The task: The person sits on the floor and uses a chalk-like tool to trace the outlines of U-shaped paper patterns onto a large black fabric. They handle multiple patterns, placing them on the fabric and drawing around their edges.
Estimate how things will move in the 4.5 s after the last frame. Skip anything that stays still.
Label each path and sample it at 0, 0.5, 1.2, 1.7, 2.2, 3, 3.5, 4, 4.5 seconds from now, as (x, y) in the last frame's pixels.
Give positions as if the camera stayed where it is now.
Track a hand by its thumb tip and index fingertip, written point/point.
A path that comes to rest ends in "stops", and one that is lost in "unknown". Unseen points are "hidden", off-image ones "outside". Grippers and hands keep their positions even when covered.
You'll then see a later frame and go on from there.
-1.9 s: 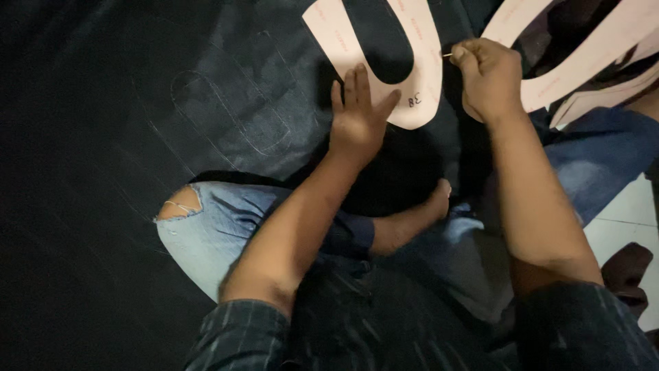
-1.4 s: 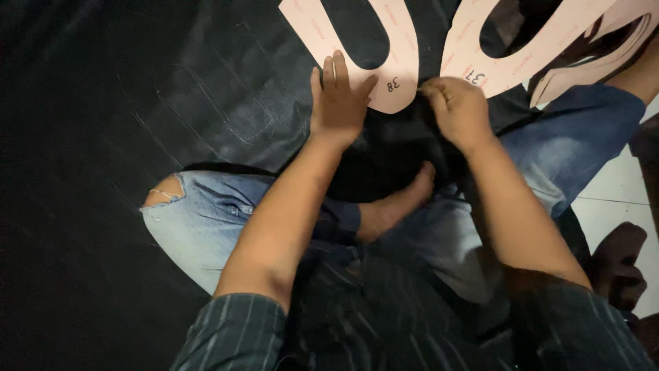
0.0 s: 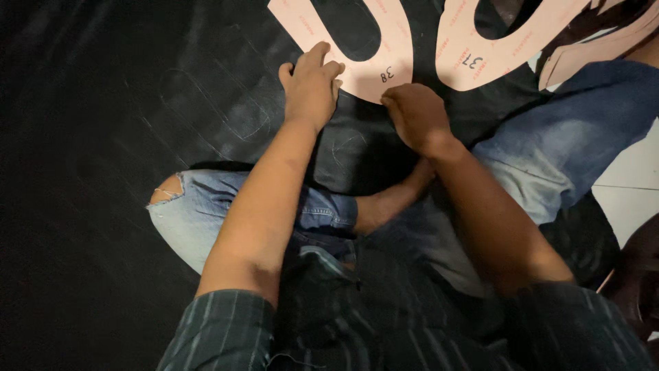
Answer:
thin yellow marking tool: (383, 100) (366, 98) (335, 83) (319, 68) (349, 58) (274, 12) (275, 17) hidden hidden
left hand: (336, 83)/(342, 68) (311, 79)/(332, 70) (305, 82)/(328, 67) (304, 78)/(328, 61) (326, 86)/(330, 61) (354, 107)/(353, 101) (357, 103)/(354, 89) (352, 104)/(352, 89) (325, 71)/(326, 68)
right hand: (384, 101)/(383, 99) (366, 97)/(366, 96) (343, 85)/(347, 92) (323, 70)/(326, 73) (350, 61)/(349, 62) (276, 11)/(276, 12) (277, 12)/(273, 11) (323, 46)/(327, 52) (402, 81)/(404, 69)

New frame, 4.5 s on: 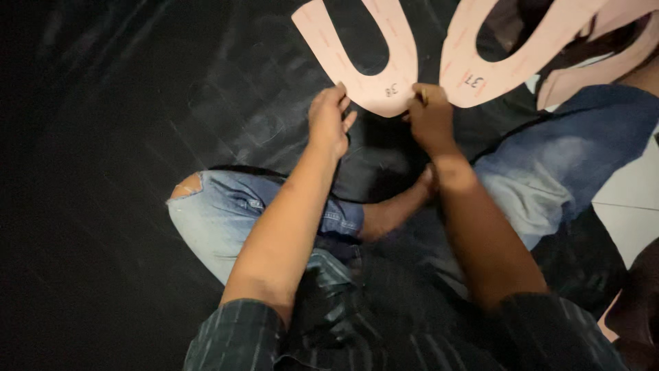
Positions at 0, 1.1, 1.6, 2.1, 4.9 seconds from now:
pink U-shaped paper pattern marked 38: (381, 88) (257, 111) (259, 111) (260, 110) (142, 18)
left hand: (340, 88)/(341, 85) (234, 112)/(239, 111) (235, 114)/(240, 114) (236, 114)/(241, 115) (218, 80)/(227, 86)
right hand: (411, 100)/(413, 89) (412, 103)/(415, 98) (410, 107)/(411, 106) (412, 106)/(410, 105) outside

